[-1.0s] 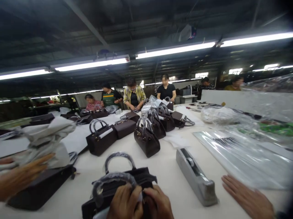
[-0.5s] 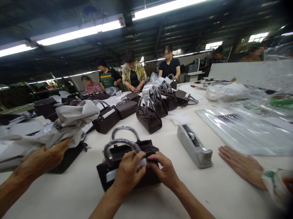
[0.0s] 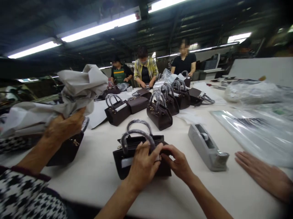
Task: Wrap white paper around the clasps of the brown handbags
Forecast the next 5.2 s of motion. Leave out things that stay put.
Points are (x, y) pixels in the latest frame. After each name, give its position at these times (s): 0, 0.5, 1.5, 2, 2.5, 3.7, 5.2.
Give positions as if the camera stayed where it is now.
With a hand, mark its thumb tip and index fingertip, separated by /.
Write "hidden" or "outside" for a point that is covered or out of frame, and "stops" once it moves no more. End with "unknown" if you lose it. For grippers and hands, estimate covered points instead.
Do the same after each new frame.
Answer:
brown handbag with wrapped handles: (141, 157) (123, 164) (111, 170) (106, 170) (109, 168) (117, 163) (142, 120)
left hand: (154, 161)/(159, 147) (126, 173)/(126, 158) (124, 171)/(124, 158) (121, 170)/(123, 155) (121, 169)/(123, 156) (125, 169)/(124, 161) (146, 130)/(137, 126)
right hand: (166, 154)/(163, 149) (135, 172)/(132, 164) (133, 165)/(133, 162) (132, 162)/(131, 159) (132, 162)/(131, 160) (133, 165)/(132, 166) (164, 124)/(170, 120)

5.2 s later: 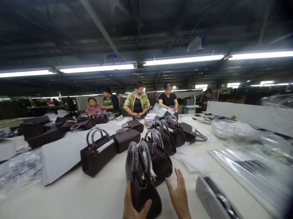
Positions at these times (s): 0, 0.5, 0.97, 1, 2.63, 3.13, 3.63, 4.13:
brown handbag with wrapped handles: (142, 186) (148, 155) (138, 144) (138, 145) (150, 150) stops
brown handbag with wrapped handles: (98, 155) (98, 155) (98, 155) (98, 155) (123, 215) outside outside outside
left hand: (143, 194)/(128, 182) (146, 162)/(138, 154) unknown
right hand: (167, 178)/(173, 169) (159, 155)/(164, 152) (143, 155)/(141, 148) (143, 155)/(141, 148) outside unknown

